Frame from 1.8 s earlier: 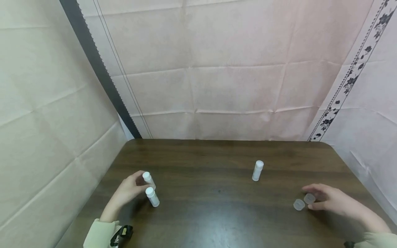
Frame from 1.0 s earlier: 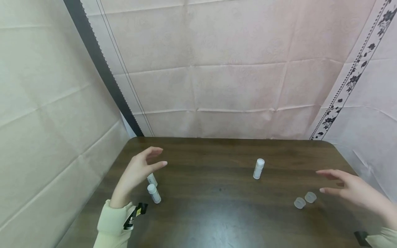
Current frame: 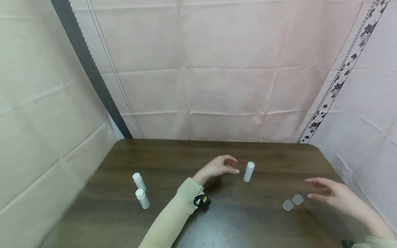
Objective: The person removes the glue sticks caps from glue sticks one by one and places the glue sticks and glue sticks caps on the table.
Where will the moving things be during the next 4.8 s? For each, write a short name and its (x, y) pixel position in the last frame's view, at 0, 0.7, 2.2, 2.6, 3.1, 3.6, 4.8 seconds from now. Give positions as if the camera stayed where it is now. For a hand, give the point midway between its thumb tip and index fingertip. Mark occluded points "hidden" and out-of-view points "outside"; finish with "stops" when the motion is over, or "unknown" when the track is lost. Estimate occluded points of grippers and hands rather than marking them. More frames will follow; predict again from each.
white glue stick: (249, 172) (249, 175) (223, 184) (224, 184) (225, 185) (224, 190) (221, 199)
clear plastic cap: (251, 165) (250, 169) (225, 176) (226, 176) (227, 177) hidden hidden
left hand: (236, 167) (248, 179) (224, 189) (225, 189) (225, 190) (227, 190) (223, 192)
right hand: (305, 189) (302, 188) (293, 180) (275, 158) (246, 165) (229, 177) (227, 179)

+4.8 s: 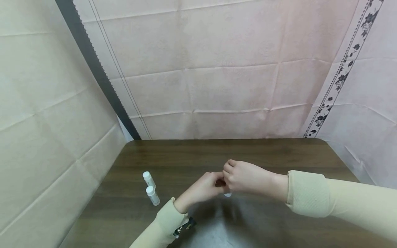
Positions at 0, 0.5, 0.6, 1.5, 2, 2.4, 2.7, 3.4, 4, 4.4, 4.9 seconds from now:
white glue stick: (228, 194) (229, 192) (229, 192) (224, 186) (212, 181) (201, 184) (198, 187) (196, 190) (196, 193) (196, 194) (192, 187)
clear plastic cap: hidden hidden hidden hidden hidden (298, 123) (319, 127) (324, 162) (322, 201) (322, 207) (322, 206)
left hand: (229, 187) (232, 186) (232, 185) (223, 191) (213, 185) (203, 189) (199, 192) (198, 196) (197, 198) (197, 200) (193, 192)
right hand: (232, 174) (235, 173) (235, 173) (229, 133) (248, 128) (294, 124) (316, 128) (322, 163) (318, 200) (319, 207) (317, 206)

